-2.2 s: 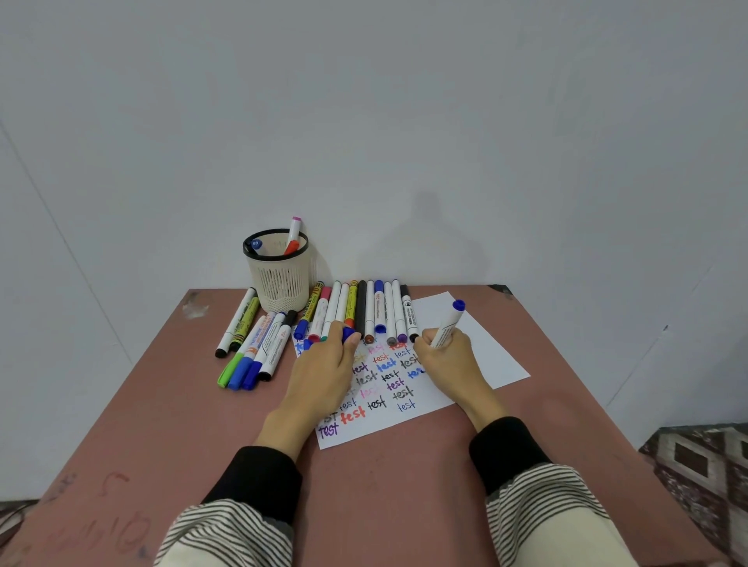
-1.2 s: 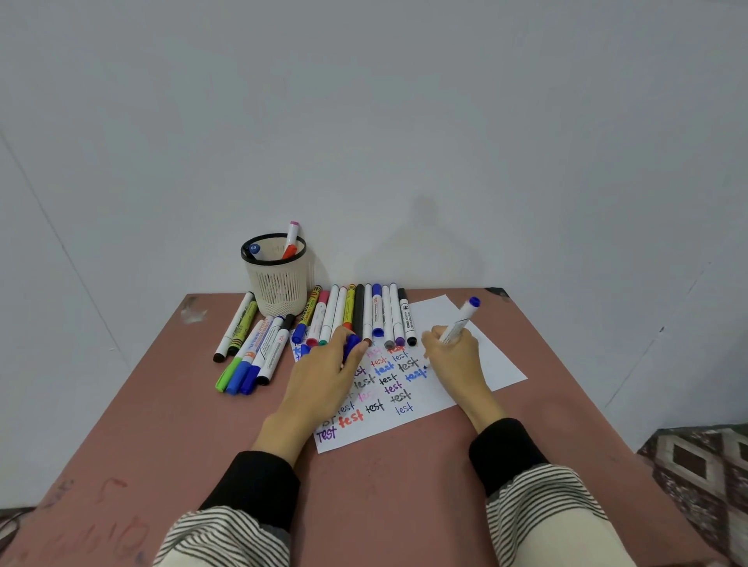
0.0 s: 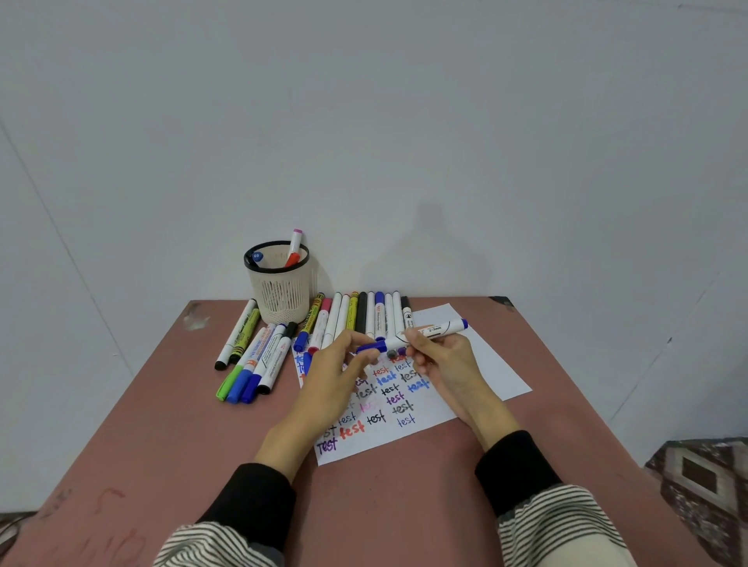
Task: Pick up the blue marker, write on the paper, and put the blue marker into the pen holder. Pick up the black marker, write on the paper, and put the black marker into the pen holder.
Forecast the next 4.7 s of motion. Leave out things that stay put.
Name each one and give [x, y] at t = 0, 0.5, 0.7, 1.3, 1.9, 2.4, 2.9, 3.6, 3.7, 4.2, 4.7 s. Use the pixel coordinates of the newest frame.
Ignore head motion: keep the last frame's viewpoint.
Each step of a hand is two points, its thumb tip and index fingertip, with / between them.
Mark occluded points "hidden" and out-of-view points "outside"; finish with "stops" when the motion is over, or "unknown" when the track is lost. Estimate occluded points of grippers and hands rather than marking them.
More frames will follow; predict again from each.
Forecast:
white marker with blue cap: [414, 338] [404, 329] [373, 324] [258, 238] [261, 257] stops
white marker with black cap: [407, 314] [407, 314] [407, 314] [407, 314] [407, 314] [407, 314] [402, 301] [394, 331] [399, 341] [413, 357] [454, 330]
left hand: [375, 346]/[377, 344] [365, 329]/[370, 329] [344, 313]/[347, 311] [246, 221]/[242, 220] [280, 297]/[286, 289] [330, 335]/[331, 322] [335, 326]/[332, 301] [358, 337]/[362, 325] [367, 343]/[371, 330] [397, 366]/[366, 390] [353, 329]/[354, 344]
right hand: [405, 331]/[401, 339] [402, 324]/[394, 329] [432, 321]/[429, 322] [399, 352]/[398, 329] [400, 354]/[399, 326] [419, 323]/[415, 319] [413, 318]/[410, 317] [432, 313]/[440, 316] [427, 314]/[420, 336] [420, 336]/[450, 349] [440, 318]/[424, 318]

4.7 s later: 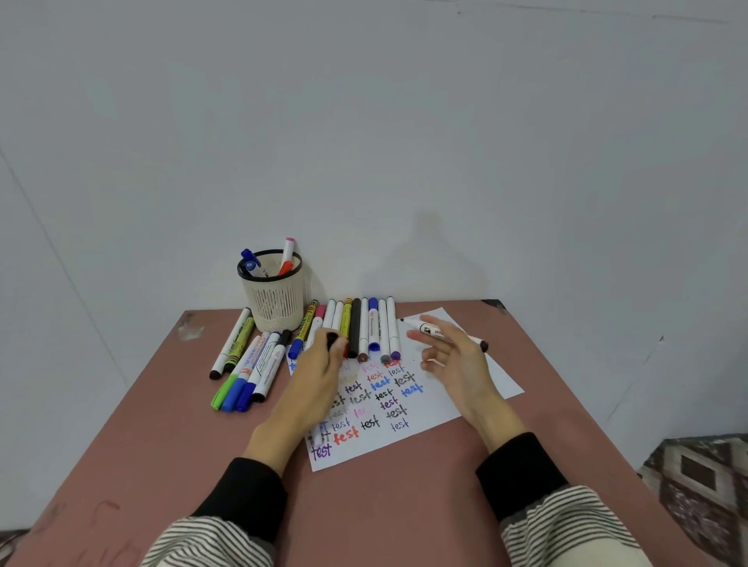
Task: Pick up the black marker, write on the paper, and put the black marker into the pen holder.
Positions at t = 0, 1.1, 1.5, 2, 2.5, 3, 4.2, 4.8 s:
white marker with black cap: [443, 333] [445, 361] [444, 360] [450, 358] [447, 356] [448, 350] [397, 338] [389, 333]
left hand: [345, 335]/[347, 350] [342, 341]/[335, 353] [343, 341]/[336, 354] [343, 341]/[334, 352] [342, 341]/[335, 351] [343, 343]/[335, 354] [328, 334]/[335, 319] [343, 344]/[348, 334]
right hand: [431, 322]/[416, 323] [411, 369]/[435, 379] [416, 368]/[439, 377] [422, 364]/[444, 373] [424, 367]/[443, 375] [426, 368]/[444, 372] [380, 334]/[379, 335] [378, 330]/[380, 339]

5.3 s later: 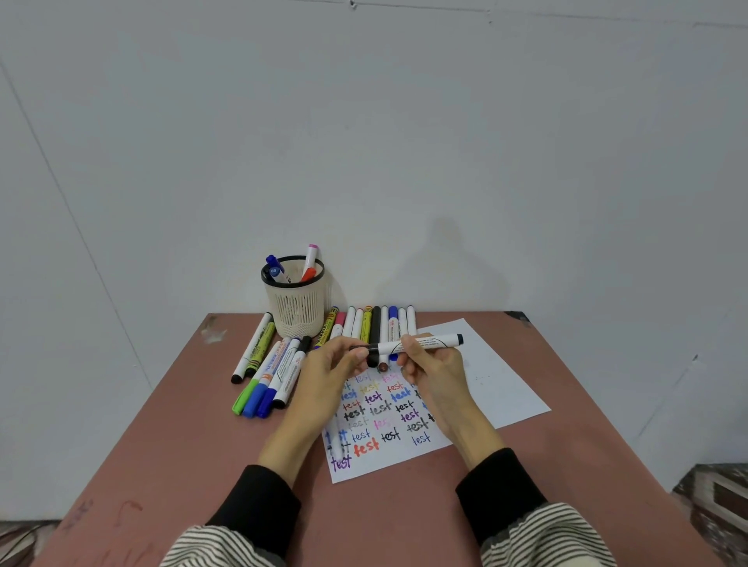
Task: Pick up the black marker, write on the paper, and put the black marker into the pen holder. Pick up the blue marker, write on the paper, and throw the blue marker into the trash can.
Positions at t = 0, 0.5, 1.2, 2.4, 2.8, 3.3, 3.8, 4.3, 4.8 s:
white marker with black cap: [411, 345] [358, 334] [291, 253] [289, 277] stops
slim white marker with long blue cap: [333, 434] [333, 434] [333, 434] [360, 371] [372, 340] [427, 349] [426, 358] [435, 367] [478, 379]
left hand: [363, 347]/[372, 346] [338, 324]/[337, 318] [286, 235]/[279, 227] [353, 318]/[351, 329] [338, 324]/[346, 318] [405, 357]/[403, 348] [415, 364]/[397, 375] [421, 375]/[404, 379] [360, 344]/[363, 349]
right hand: [402, 336]/[397, 348] [418, 348]/[422, 336] [414, 366]/[415, 338] [414, 366]/[414, 337] [427, 341]/[413, 336] [454, 321]/[448, 335] [425, 335]/[436, 353] [431, 330]/[415, 357] [438, 352]/[442, 377]

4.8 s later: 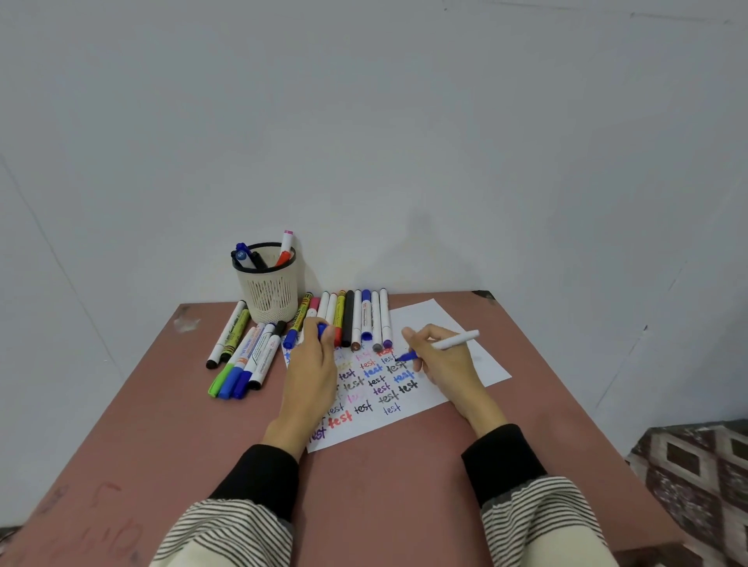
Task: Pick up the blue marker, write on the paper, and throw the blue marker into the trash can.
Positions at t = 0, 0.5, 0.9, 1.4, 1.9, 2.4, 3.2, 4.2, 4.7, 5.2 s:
slim white marker with long blue cap: [438, 346] [433, 363] [433, 363] [436, 359] [438, 358] [438, 358] [428, 329] [390, 338] [369, 343] [375, 348]
left hand: [332, 323]/[335, 328] [336, 332]/[335, 337] [338, 334]/[335, 338] [338, 334]/[334, 338] [339, 335]/[334, 339] [339, 336]/[334, 338] [350, 333]/[351, 337] [368, 348]/[368, 346] [338, 336]/[338, 325] [340, 339]/[348, 331]
right hand: [406, 327]/[410, 351] [409, 362]/[432, 376] [411, 365]/[431, 377] [416, 360]/[434, 374] [421, 362]/[438, 375] [416, 353]/[436, 373] [412, 320]/[408, 325] [379, 337]/[402, 315] [367, 342]/[371, 335] [364, 343]/[364, 332]

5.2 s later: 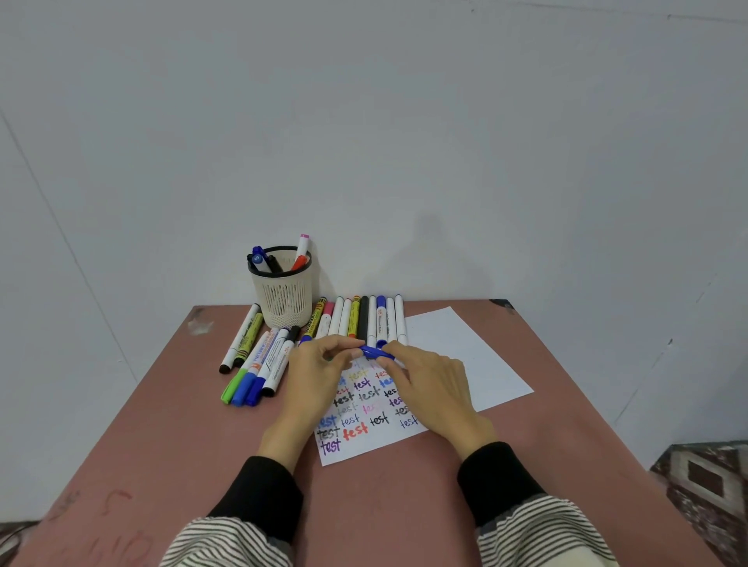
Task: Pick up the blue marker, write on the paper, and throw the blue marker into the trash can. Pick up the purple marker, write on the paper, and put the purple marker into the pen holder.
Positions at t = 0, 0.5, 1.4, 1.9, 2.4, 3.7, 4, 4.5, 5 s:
slim white marker with long blue cap: [392, 358] [424, 342] [674, 559] hidden hidden hidden hidden hidden hidden
white marker with purple ends: [400, 323] [400, 323] [400, 323] [400, 323] [400, 323] [478, 327] [440, 345] [439, 352] [468, 337]
left hand: [356, 347]/[364, 339] [366, 345]/[376, 335] [567, 400]/[531, 367] [564, 397]/[535, 374] [407, 341]/[407, 331] [359, 337]/[359, 326] [396, 355]/[396, 336] [412, 366]/[408, 365] [373, 350]/[382, 336]
right hand: [382, 353]/[381, 341] [430, 344]/[423, 329] outside [683, 542]/[671, 522] [511, 348]/[500, 332] [454, 322]/[447, 325] [442, 326]/[446, 340] [431, 339]/[461, 349] [455, 315]/[433, 322]

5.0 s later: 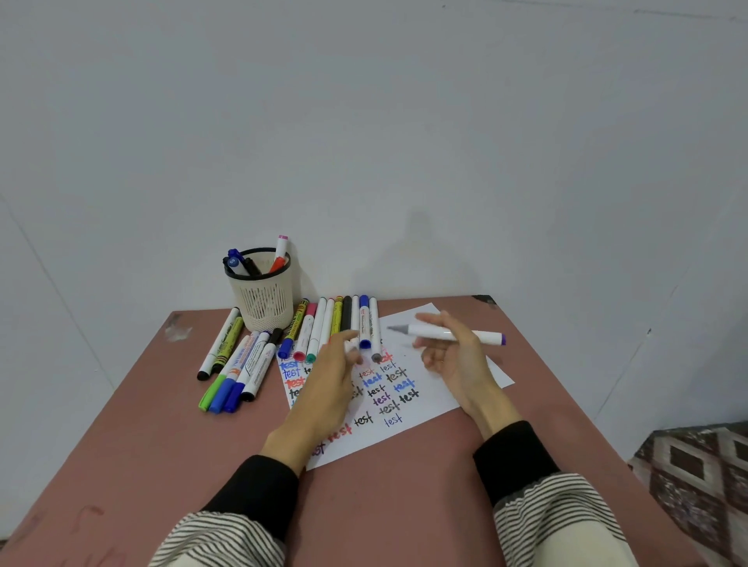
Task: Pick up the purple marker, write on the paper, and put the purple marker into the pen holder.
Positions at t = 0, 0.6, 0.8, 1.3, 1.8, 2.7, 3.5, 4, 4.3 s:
white marker with purple ends: [449, 334] [448, 356] [447, 356] [447, 355] [448, 356] [451, 351] [453, 348] [459, 334] [431, 328]
left hand: [354, 351]/[363, 337] [341, 350]/[336, 346] [341, 352]/[338, 352] [344, 352]/[339, 358] [345, 353]/[339, 356] [346, 355]/[341, 359] [346, 354]/[339, 357] [341, 330]/[349, 319] [328, 312]/[335, 295]
right hand: [435, 313]/[413, 321] [406, 370]/[430, 386] [408, 372]/[434, 384] [409, 371]/[432, 385] [413, 371]/[437, 382] [420, 365]/[441, 380] [425, 364]/[445, 377] [412, 325]/[424, 346] [388, 301]/[393, 321]

